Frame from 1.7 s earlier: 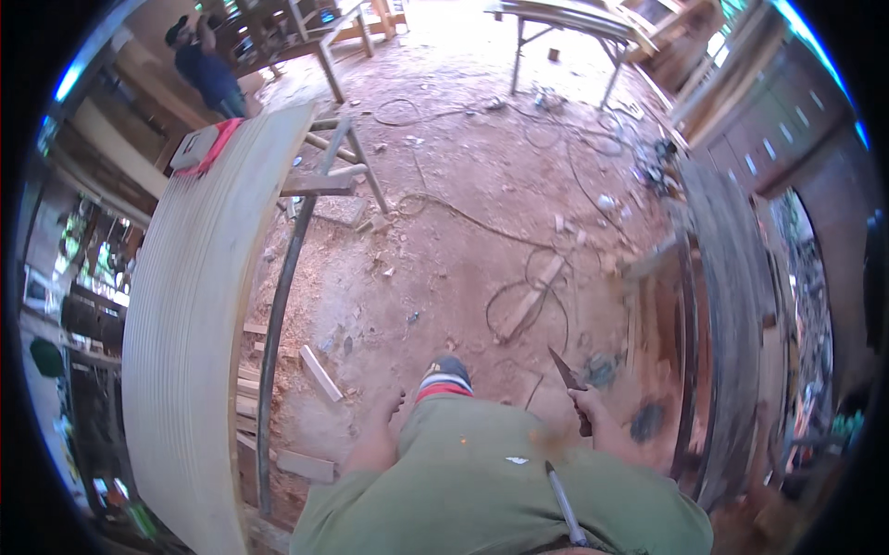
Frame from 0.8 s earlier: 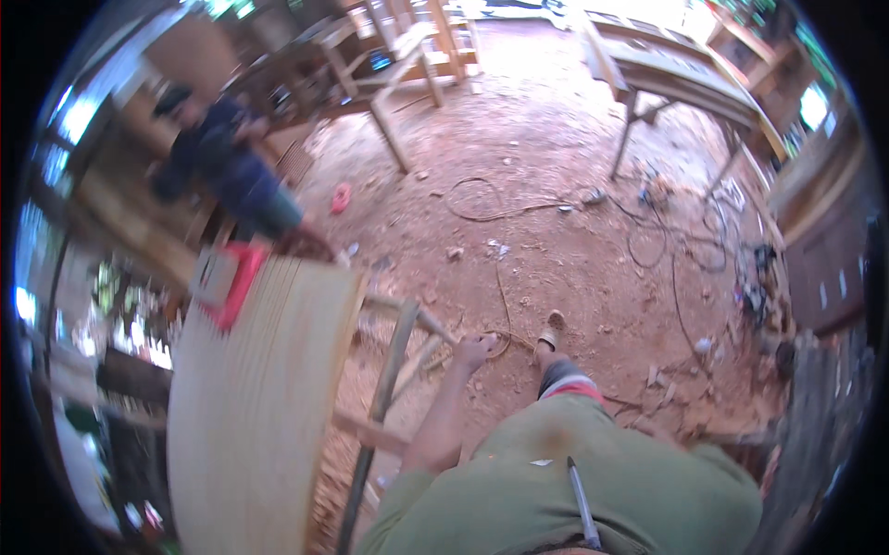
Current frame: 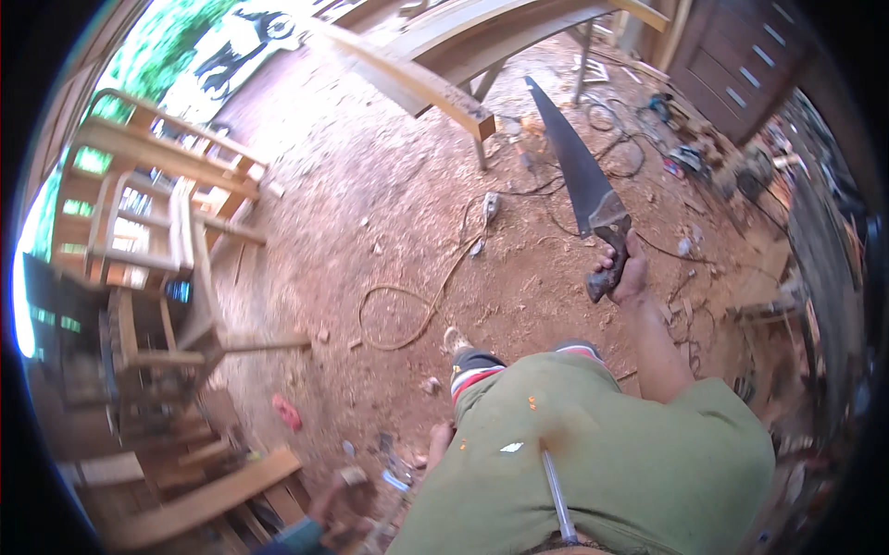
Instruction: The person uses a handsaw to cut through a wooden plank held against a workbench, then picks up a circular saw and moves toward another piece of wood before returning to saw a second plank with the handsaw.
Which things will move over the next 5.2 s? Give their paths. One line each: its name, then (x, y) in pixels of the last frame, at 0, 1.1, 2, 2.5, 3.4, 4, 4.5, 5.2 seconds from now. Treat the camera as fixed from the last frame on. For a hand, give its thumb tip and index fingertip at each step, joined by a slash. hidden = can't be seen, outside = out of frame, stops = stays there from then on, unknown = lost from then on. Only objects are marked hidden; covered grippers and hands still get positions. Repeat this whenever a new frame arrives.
handsaw with dark wooden handle: (589, 191) (556, 292) (437, 112) (418, 113) (389, 136) (403, 107) (405, 112) (421, 109)
left hand: (454, 422)/(456, 426) (463, 73)/(464, 79) (489, 101)/(480, 112) (493, 111)/(489, 112) (501, 112)/(497, 111) (507, 105)/(503, 107) (511, 110)/(506, 111) (496, 101)/(489, 104)
right hand: (636, 229)/(611, 231) (566, 325)/(549, 310) (386, 144)/(419, 146) (373, 142)/(406, 145) (346, 158)/(378, 161) (367, 136)/(403, 135) (369, 138)/(405, 139) (376, 138)/(412, 138)

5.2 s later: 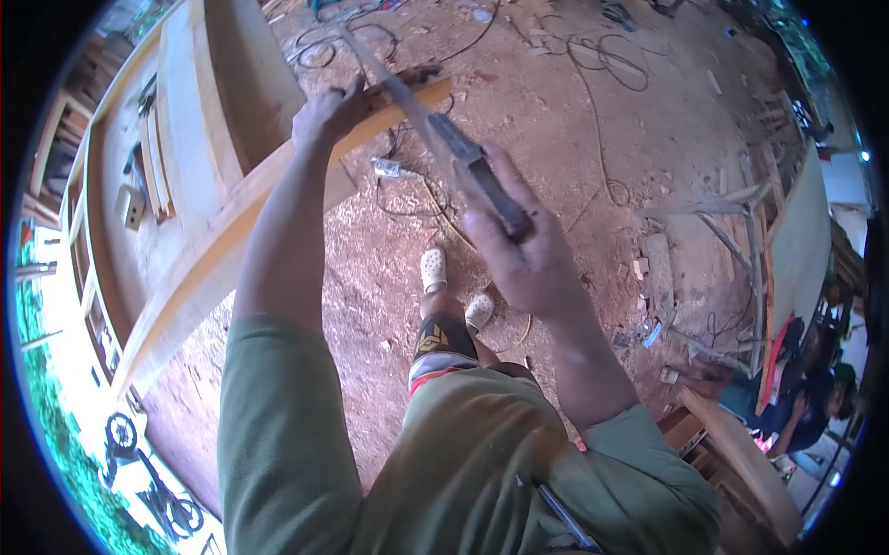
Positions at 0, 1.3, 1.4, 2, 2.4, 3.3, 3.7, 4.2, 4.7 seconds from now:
handsaw with dark wooden handle: (433, 128) (403, 78) (402, 76) (397, 82) (435, 145) (372, 67) (442, 169) (419, 87) (422, 108)
left hand: (361, 83)/(340, 109) (305, 119)/(300, 137) (303, 120)/(298, 137) (302, 120)/(297, 137) (301, 124)/(295, 140) (309, 133)/(305, 149) (303, 127)/(294, 135) (302, 119)/(297, 125) (302, 120)/(296, 125)
right hand: (469, 222)/(480, 161) (435, 145)/(442, 104) (434, 149)/(440, 107) (432, 143)/(433, 109) (483, 223)/(485, 182) (403, 108)/(416, 66) (494, 262)/(504, 207) (431, 152)/(434, 113) (456, 184)/(455, 148)

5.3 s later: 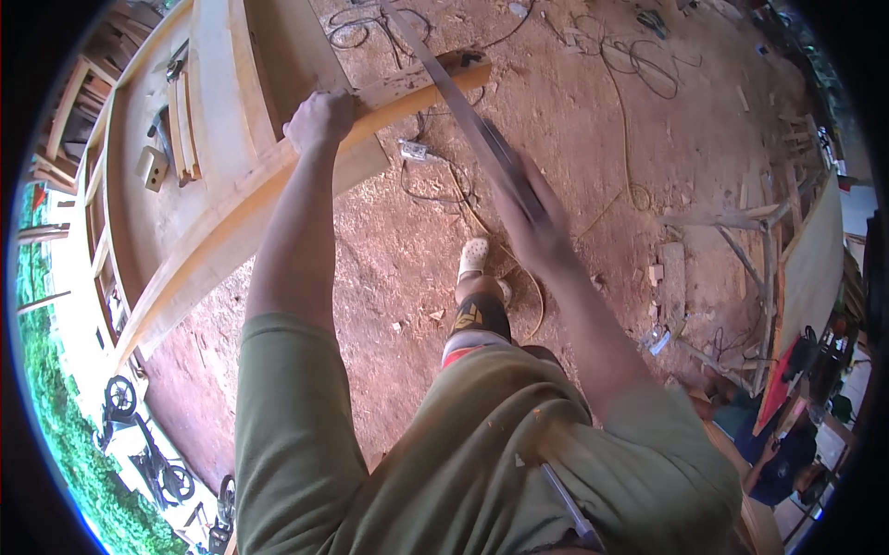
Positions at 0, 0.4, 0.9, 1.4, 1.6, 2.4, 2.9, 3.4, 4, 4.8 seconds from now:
handsaw with dark wooden handle: (471, 125) (513, 222) (461, 119) (432, 63) (428, 57) (440, 72) (444, 69) (507, 209) (524, 233) (462, 91)
right hand: (507, 202)/(515, 156) (552, 330)/(564, 283) (494, 197)/(500, 155) (454, 120)/(463, 81) (453, 107)/(468, 68) (477, 136)/(490, 96) (478, 136)/(491, 92) (553, 309)/(567, 259) (564, 335)/(579, 289) (486, 156)/(486, 127)

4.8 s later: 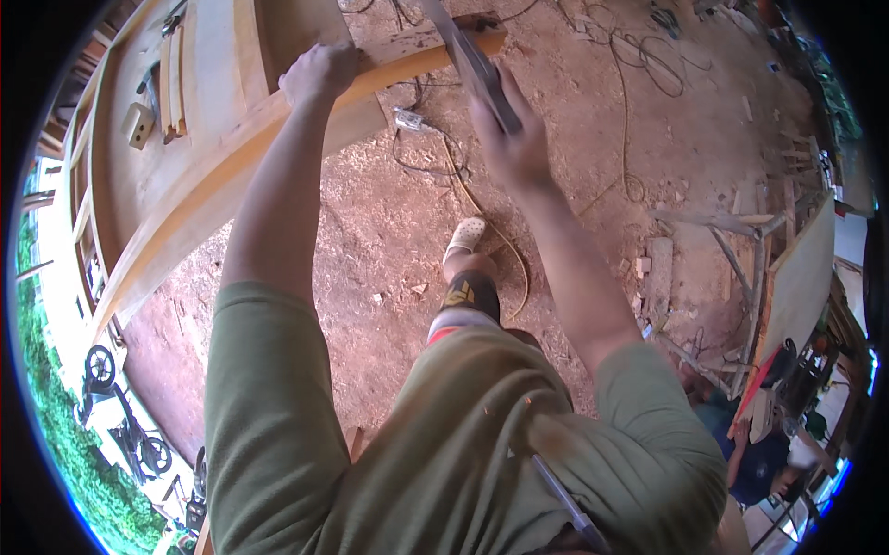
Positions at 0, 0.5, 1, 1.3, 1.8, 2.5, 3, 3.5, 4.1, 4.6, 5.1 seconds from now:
handsaw with dark wooden handle: (463, 58) (508, 197) (501, 183) (454, 50) (457, 70) (470, 107) (442, 13) (466, 104) (487, 143) (507, 202) (465, 102)
right hand: (483, 127)/(484, 98) (548, 300)/(559, 257) (541, 284)/(551, 237) (487, 130)/(499, 94) (495, 153)/(513, 104) (501, 190)/(515, 140) (455, 77)/(470, 41) (503, 182)/(514, 138) (527, 234)/(531, 187) (552, 316)/(568, 268) (499, 184)/(513, 136)

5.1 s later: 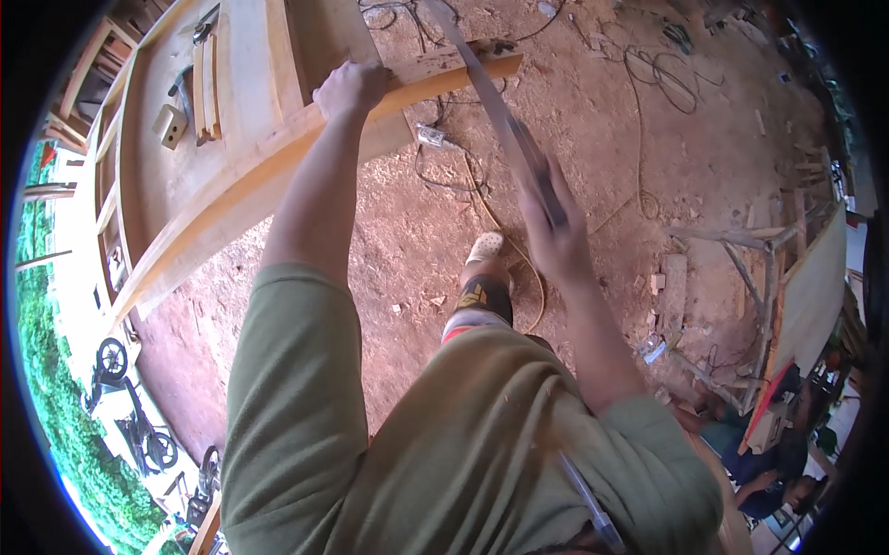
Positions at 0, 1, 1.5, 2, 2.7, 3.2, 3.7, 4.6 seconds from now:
handsaw with dark wooden handle: (500, 118) (498, 102) (542, 208) (476, 48) (467, 32) (486, 67) (540, 212) (475, 36)
left hand: (365, 70)/(358, 79) (371, 66)/(362, 76) (368, 72)/(360, 78) (372, 63)/(363, 69) (374, 64)/(364, 70) (378, 65)/(369, 70) (368, 71)/(360, 75) (382, 58)/(372, 67)
right hand: (528, 197)/(543, 152) (521, 164)/(529, 122) (573, 322)/(583, 282) (486, 101)/(506, 64) (488, 86)/(502, 60) (513, 131)/(524, 97) (571, 305)/(584, 260) (489, 78)/(498, 59)

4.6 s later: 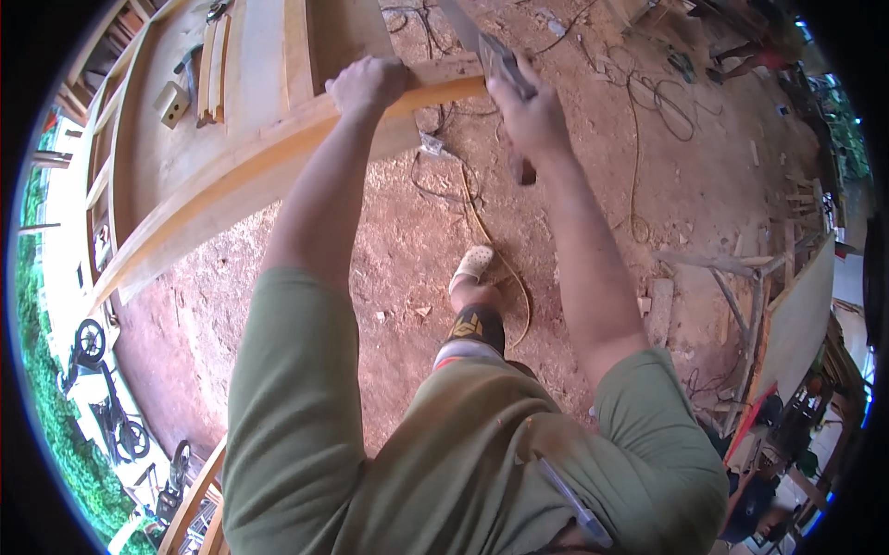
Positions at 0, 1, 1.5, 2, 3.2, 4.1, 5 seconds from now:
handsaw with dark wooden handle: (483, 49) (540, 238) (485, 66) (476, 65) (496, 151) (487, 99) (530, 256)
left hand: (388, 63)/(376, 72) (376, 78)/(368, 84) (385, 76)/(371, 79) (380, 85)/(366, 93) stops
right hand: (495, 91)/(503, 73) (555, 319)/(563, 283) (492, 118)/(515, 80) (491, 119)/(514, 89) (523, 225)/(540, 181) (502, 176)/(517, 137) (553, 366)/(569, 327)

